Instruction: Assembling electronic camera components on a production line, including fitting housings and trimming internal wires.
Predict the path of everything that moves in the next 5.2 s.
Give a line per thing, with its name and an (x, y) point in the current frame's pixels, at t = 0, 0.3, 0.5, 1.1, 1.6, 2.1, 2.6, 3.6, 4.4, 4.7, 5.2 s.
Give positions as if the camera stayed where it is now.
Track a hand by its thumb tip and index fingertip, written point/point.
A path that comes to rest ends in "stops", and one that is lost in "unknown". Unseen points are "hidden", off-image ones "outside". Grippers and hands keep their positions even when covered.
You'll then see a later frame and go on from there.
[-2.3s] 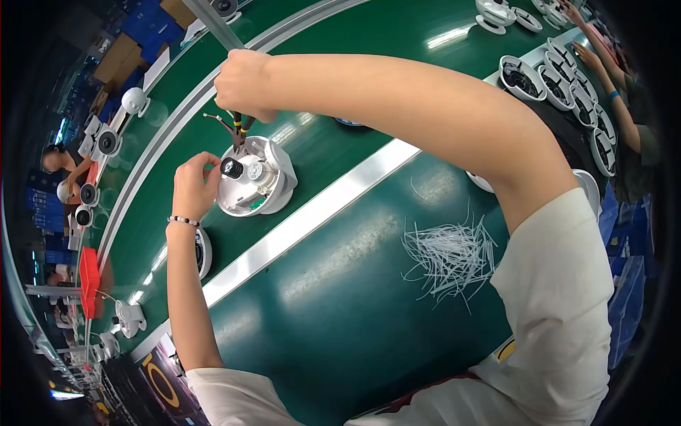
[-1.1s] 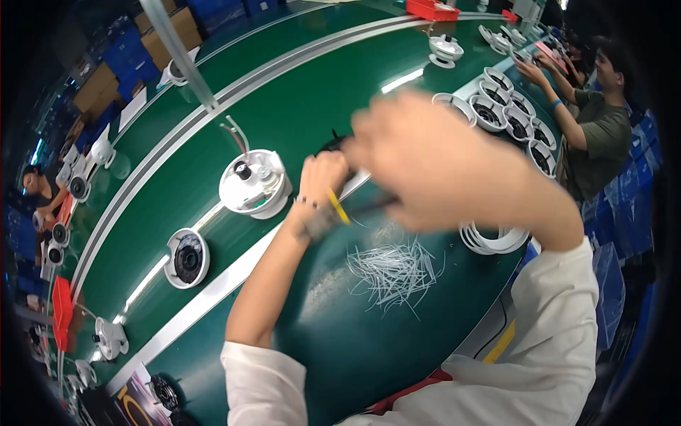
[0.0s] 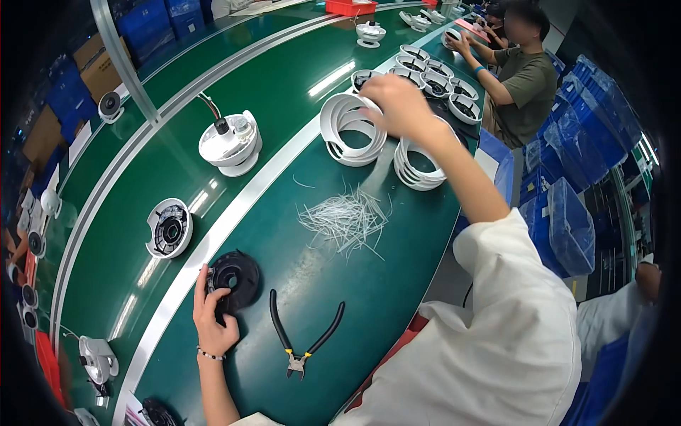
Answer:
black disc with circuit board: (233, 280) (203, 292) (202, 286) (188, 276) (181, 297) (175, 283) (166, 288) stops
white plastic housing ring: (424, 160) (405, 157) (417, 158) (242, 240) (219, 260) (193, 241) (169, 281) (176, 280) (176, 283) (172, 283) (172, 288)
left hand: (223, 313)/(225, 293) (200, 301)/(197, 304) (201, 291)/(168, 274) (189, 280)/(168, 262) (168, 286)/(148, 276) (175, 282)/(166, 278) (138, 298)/(161, 264) (153, 288)/(169, 265) (153, 290)/(167, 265) (145, 301)/(167, 263) (148, 295)/(166, 264)
right hand: (365, 109)/(363, 96) (414, 125)/(404, 113) (429, 120)/(430, 117) (268, 209)/(233, 199) (231, 257)/(190, 224) (207, 267)/(189, 202) (186, 311)/(165, 242) (205, 314)/(165, 261) (203, 314)/(164, 251) (199, 317)/(164, 251) (197, 320)/(156, 258)

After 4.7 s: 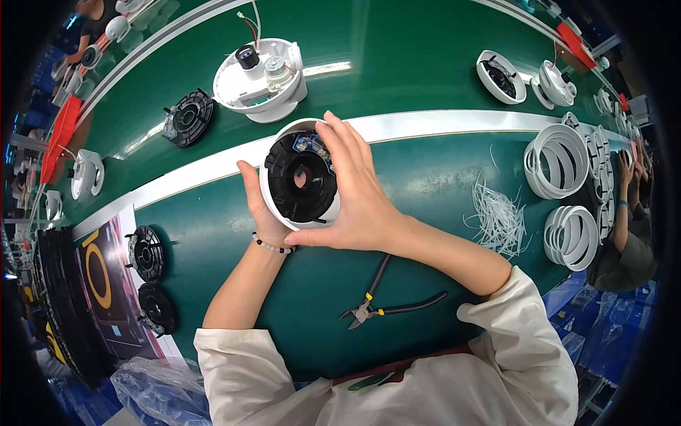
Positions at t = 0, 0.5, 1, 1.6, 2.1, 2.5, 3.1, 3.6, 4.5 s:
black and yellow wire cutters: (376, 304) (376, 304) (376, 304) (353, 284) (418, 194) (431, 2) (452, 15) (486, 46) (319, 291)
black disc with circuit board: (300, 177) (296, 183) (280, 196) (165, 135) (290, 80) stops
white plastic housing ring: (303, 176) (299, 183) (280, 196) (165, 135) (287, 78) stops
black disc with circuit board: (188, 118) (188, 118) (188, 118) (188, 118) (188, 118) (188, 118) (188, 118) (188, 118) (309, 109)
left hand: (228, 162)/(300, 139) (238, 157)/(300, 139) (238, 183)/(280, 155) (150, 141)/(155, 132) (208, 55)/(215, 35) (344, 35)/(335, 29) (363, 24)/(365, 21) (346, 99)/(351, 59) (312, 93)/(307, 79)
right hand: (295, 240)/(320, 123) (289, 241)/(305, 123) (276, 248)/(296, 134) (390, 306)/(360, 260) (449, 177)/(435, 161) (455, 2)/outside (479, 17)/(472, 4) (507, 68)/(496, 28) outside

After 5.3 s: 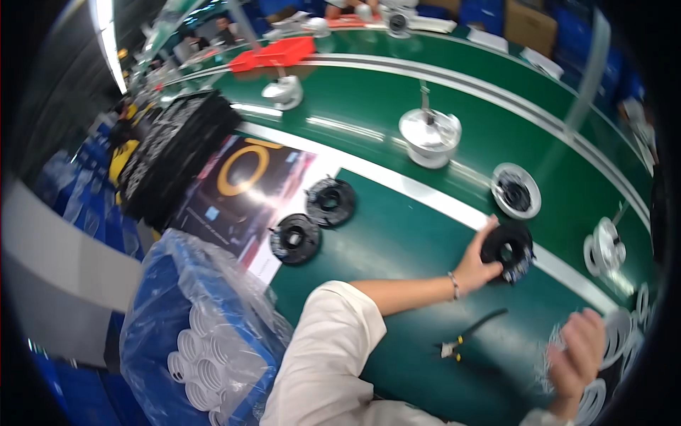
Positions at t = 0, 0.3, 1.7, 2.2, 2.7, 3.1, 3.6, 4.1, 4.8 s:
black and yellow wire cutters: (460, 347) (460, 347) (460, 347) (460, 347) (460, 347) (460, 347) (460, 347) (460, 347) (390, 275)
black disc with circuit board: (508, 251) (502, 254) (440, 202) (432, 194) (433, 193) (424, 192) (430, 189) (419, 187) (391, 140)
white plastic housing ring: hidden hidden (483, 267) (494, 224) (444, 190) (435, 187) (432, 188) (421, 186) (392, 140)
left hand: (497, 266)/(494, 216) (492, 272)/(496, 225) (406, 187)/(429, 185) (416, 212)/(424, 184) (396, 157)/(442, 181) (400, 163)/(431, 174) (398, 159)/(438, 175) (395, 156)/(429, 173) (374, 127)/(380, 128)

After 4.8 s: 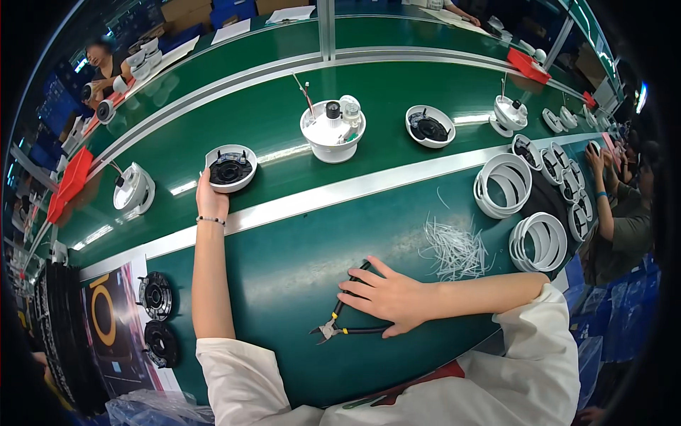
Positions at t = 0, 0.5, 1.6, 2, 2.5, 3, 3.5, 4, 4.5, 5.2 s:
black and yellow wire cutters: (340, 323) (381, 120) (329, 87) (344, 84) (374, 151) (242, 303) (121, 181) (132, 205) (130, 256) (126, 260)
black disc with circuit board: (230, 169) (211, 176) stops
white plastic housing ring: (231, 168) (209, 175) stops
left hand: (205, 168)/(212, 162) (272, 127)/(279, 112) (304, 97)/(303, 94) (306, 84)/(306, 83) (356, 275)/(366, 263) (181, 288)/(184, 278) unknown
right hand: (387, 329)/(344, 297) (413, 118)/(393, 99) (355, 77)/(334, 64) (370, 76)/(363, 65) (389, 150)/(357, 111) (251, 304)/(209, 284) (136, 179)/(116, 166) (142, 203)/(117, 188) (131, 245)/(108, 238) (125, 252)/(102, 243)

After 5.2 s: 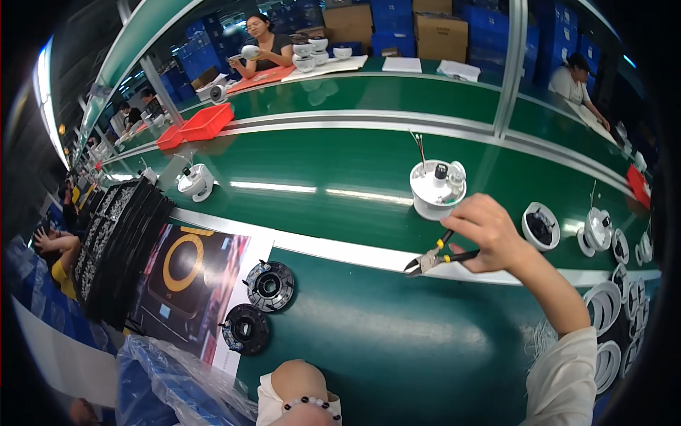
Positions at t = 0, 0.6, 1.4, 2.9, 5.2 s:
black and yellow wire cutters: (443, 251) (470, 123) (437, 154) (541, 270) (454, 346)
black disc with circuit board: (270, 285) (270, 285) (270, 285) (270, 285) (410, 208)
left hand: outside (400, 182)/(403, 171) (407, 158)/(402, 156) (487, 286)/(488, 261) (405, 205)/(413, 195)
right hand: (460, 244)/(449, 222) (493, 131)/(478, 103) (458, 156)/(450, 139) (551, 277)/(548, 248) (609, 343)/(618, 334)

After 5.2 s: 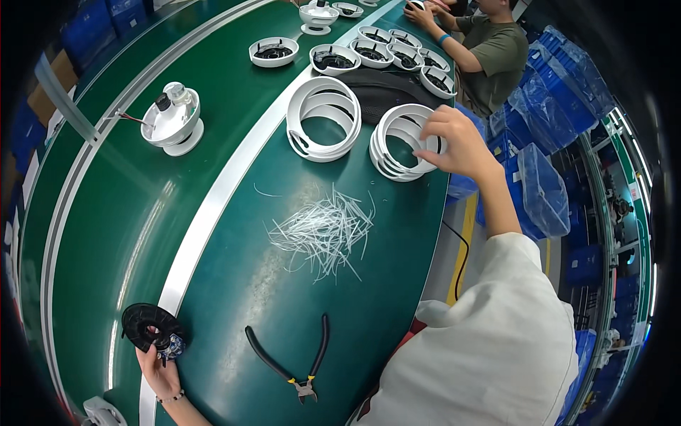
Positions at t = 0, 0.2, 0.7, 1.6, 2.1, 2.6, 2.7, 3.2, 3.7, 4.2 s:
black disc with circuit board: (152, 330) (155, 314) (163, 368) (162, 379) (168, 376) (171, 401) (167, 396) (168, 405) (169, 412) (161, 422)
white plastic housing ring: (411, 138) (403, 129) (328, 93) (228, 311) (173, 337) (185, 367) (179, 361) (178, 364) (181, 364) (170, 384)
left hand: (150, 346)/(140, 322) (148, 332)/(141, 309) (152, 355)/(153, 327) (188, 338)/(154, 339) (195, 334)/(168, 326) (152, 378)/(152, 352) (150, 378)/(149, 348) (152, 377)/(154, 344) (147, 376)/(156, 339) (154, 408)/(142, 367)
right hand: (424, 151)/(425, 135) (417, 140)/(419, 127) (386, 110)/(380, 107) (256, 328)/(196, 309) (199, 354)/(140, 312) (222, 377)/(154, 381) (216, 377)/(142, 366) (213, 379)/(140, 347) (219, 373)/(142, 347) (207, 396)/(130, 359)

